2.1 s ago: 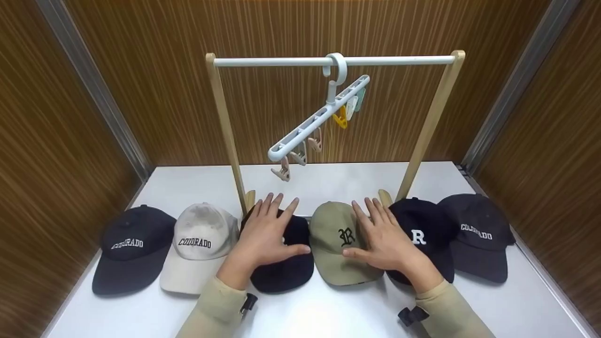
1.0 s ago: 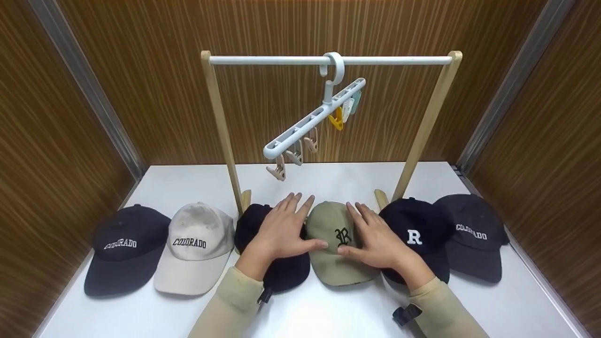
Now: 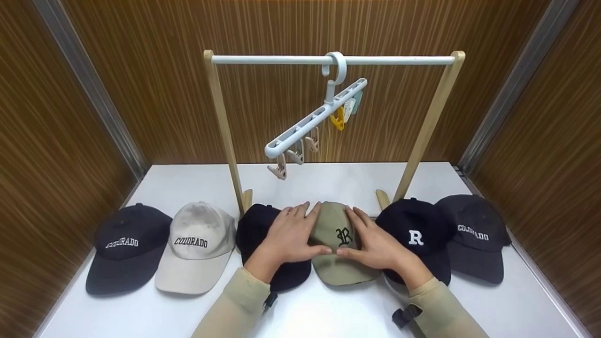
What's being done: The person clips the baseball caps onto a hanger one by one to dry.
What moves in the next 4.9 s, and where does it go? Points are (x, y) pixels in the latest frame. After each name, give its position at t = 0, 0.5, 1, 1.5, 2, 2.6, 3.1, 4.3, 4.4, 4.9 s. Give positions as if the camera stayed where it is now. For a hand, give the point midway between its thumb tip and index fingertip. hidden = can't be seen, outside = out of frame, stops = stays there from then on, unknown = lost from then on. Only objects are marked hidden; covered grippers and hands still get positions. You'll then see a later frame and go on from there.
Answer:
left hand: (331, 223) (331, 224) (328, 220) (326, 215) (325, 213) (325, 212) (324, 212) (331, 218) stops
right hand: (347, 225) (348, 223) (348, 221) (350, 220) (350, 221) (352, 221) (354, 216) stops

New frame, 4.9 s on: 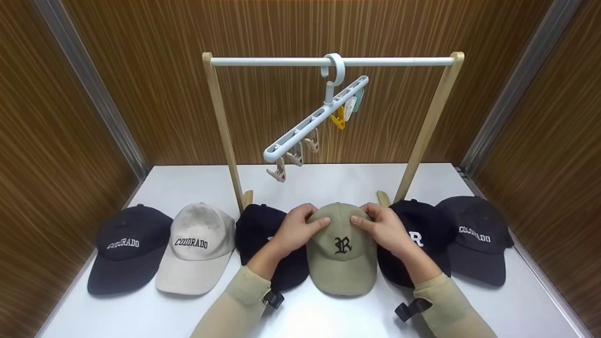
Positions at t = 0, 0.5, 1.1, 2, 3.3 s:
olive green baseball cap with black R: (341, 249) (341, 245) (339, 240) (338, 222) (341, 196)
left hand: (330, 217) (331, 212) (329, 207) (328, 189) (331, 164)
right hand: (358, 216) (357, 211) (358, 208) (357, 188) (357, 164)

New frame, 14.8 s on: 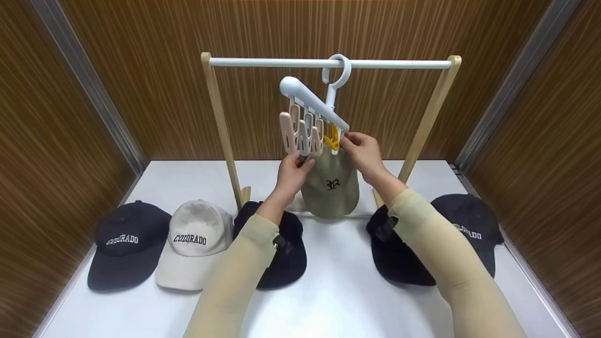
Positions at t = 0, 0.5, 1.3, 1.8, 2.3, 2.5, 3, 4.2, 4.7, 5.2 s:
left hand: (318, 153) (316, 158) (315, 165) (312, 169) (311, 171) (311, 172) (312, 175) (319, 184) (322, 188) (324, 192)
right hand: (345, 135) (344, 143) (347, 155) (350, 161) (350, 167) (348, 171) (346, 175) (347, 184) (350, 187) (357, 187)

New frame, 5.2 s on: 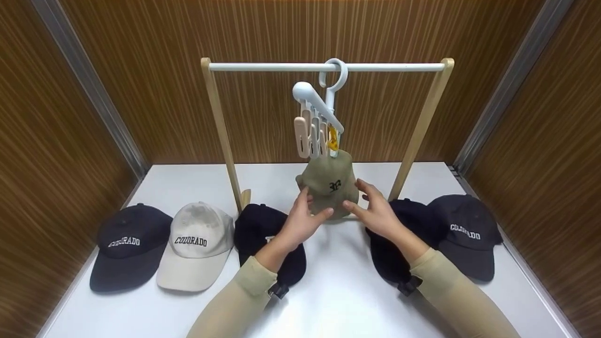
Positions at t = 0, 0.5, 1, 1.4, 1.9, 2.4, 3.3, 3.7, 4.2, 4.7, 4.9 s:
left hand: (323, 194) (327, 196) (331, 196) (339, 198) (350, 200) (356, 202) (371, 208) (376, 209) (379, 211) (382, 216) (383, 218)
right hand: (355, 189) (364, 190) (372, 189) (379, 189) (385, 191) (392, 193) (407, 197) (413, 198) (415, 203) (416, 206) (417, 208)

